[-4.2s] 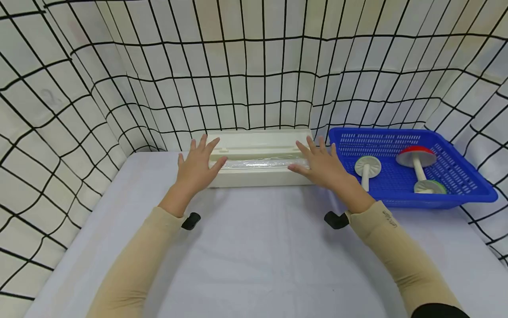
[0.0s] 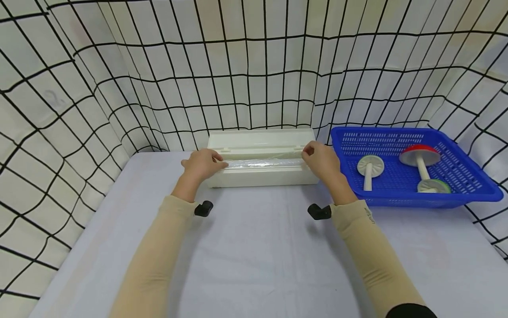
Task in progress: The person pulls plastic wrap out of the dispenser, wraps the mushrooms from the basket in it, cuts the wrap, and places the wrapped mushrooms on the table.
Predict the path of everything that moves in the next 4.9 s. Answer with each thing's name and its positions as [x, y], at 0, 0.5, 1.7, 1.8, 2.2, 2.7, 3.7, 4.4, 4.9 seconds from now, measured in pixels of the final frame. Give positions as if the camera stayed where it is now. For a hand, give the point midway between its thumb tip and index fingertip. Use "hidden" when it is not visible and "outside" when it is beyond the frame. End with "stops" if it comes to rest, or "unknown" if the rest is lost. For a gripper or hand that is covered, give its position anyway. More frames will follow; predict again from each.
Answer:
clear plastic wrap: [264, 161] [262, 160] [263, 159] [262, 159] [261, 159] [260, 159] [261, 153] [261, 149] [261, 148]
left hand: [215, 162] [213, 161] [215, 158] [215, 156] [212, 161] [205, 158] [199, 145] [197, 138] [196, 134]
right hand: [294, 154] [290, 154] [290, 156] [290, 156] [290, 154] [291, 155] [302, 146] [303, 136] [304, 132]

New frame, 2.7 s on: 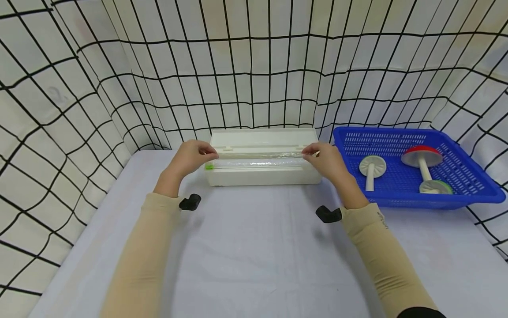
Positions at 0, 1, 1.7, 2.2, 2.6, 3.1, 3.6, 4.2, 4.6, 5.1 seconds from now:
clear plastic wrap: [262, 158] [263, 152] [263, 149] [263, 147] [263, 144] [262, 140] [262, 136] [261, 133] stops
left hand: [208, 157] [202, 144] [200, 137] [199, 132] [197, 128] [193, 121] [189, 115] [184, 111] [183, 108] [179, 103]
right hand: [294, 154] [305, 146] [306, 135] [307, 132] [309, 127] [309, 118] [311, 111] [314, 106] [316, 102] [318, 97]

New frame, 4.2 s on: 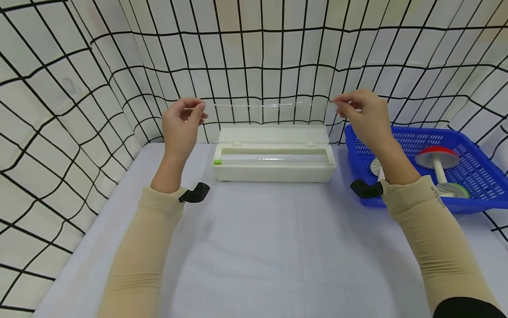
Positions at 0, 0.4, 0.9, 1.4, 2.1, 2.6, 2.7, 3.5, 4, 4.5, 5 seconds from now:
clear plastic wrap: [271, 130] [270, 129] [271, 126] [271, 123] [271, 120] [270, 119] [270, 119] [273, 146] [278, 188] [277, 211] [273, 215]
left hand: [195, 106] [193, 103] [190, 97] [186, 92] [182, 85] [178, 82] [177, 82] [176, 136] [199, 203] [213, 246] [212, 251]
right hand: [327, 103] [329, 99] [332, 94] [334, 87] [336, 81] [339, 78] [340, 79] [354, 124] [348, 198] [327, 244] [321, 255]

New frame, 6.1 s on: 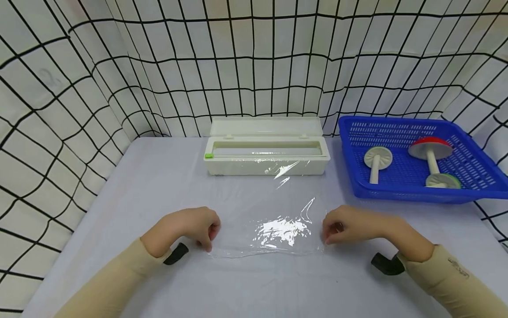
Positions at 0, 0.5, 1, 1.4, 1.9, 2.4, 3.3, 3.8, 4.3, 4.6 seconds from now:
green-capped toy mushroom: [377, 163] [377, 163] [377, 163] [374, 162] [373, 162] [376, 160] [389, 143] [390, 134] [366, 132] [341, 141]
right hand: [316, 239] [359, 159] [372, 163] [366, 169] [361, 171] [360, 169] [377, 149] [381, 138] [360, 140] [339, 151]

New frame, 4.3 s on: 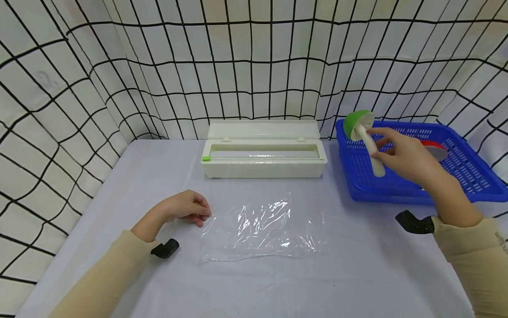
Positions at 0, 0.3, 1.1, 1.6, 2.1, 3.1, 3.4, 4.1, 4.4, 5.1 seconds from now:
green-capped toy mushroom: [363, 135] [338, 144] [282, 179] [257, 202] [254, 212] stops
left hand: [201, 215] [201, 214] [201, 215] [201, 214] [201, 214] [198, 207] [196, 206] [200, 258] [197, 254] [198, 245]
right hand: [357, 143] [336, 153] [287, 188] [263, 207] [260, 213] [272, 218] [284, 219] [306, 250] [311, 254] [307, 230]

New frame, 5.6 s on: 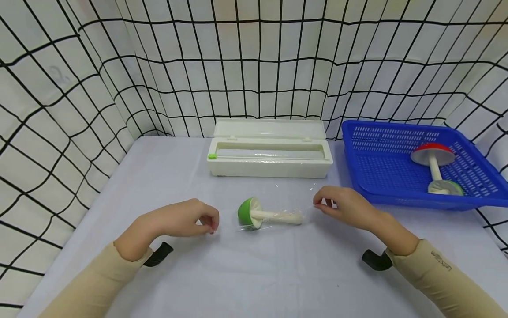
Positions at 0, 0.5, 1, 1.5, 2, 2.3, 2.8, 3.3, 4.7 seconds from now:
clear plastic wrap: [268, 201] [269, 198] [270, 197] [270, 196] [270, 194] [270, 192] [270, 189] [270, 188] [271, 182]
green-capped toy mushroom: [260, 215] [260, 215] [260, 215] [260, 208] [260, 206] [260, 202] [260, 198] [261, 197] [262, 187]
left hand: [202, 230] [209, 212] [224, 198] [228, 199] [230, 195] [242, 204] [245, 196] [244, 193] [243, 186]
right hand: [306, 206] [308, 200] [299, 201] [278, 217] [273, 215] [272, 212] [272, 205] [273, 204] [275, 193]

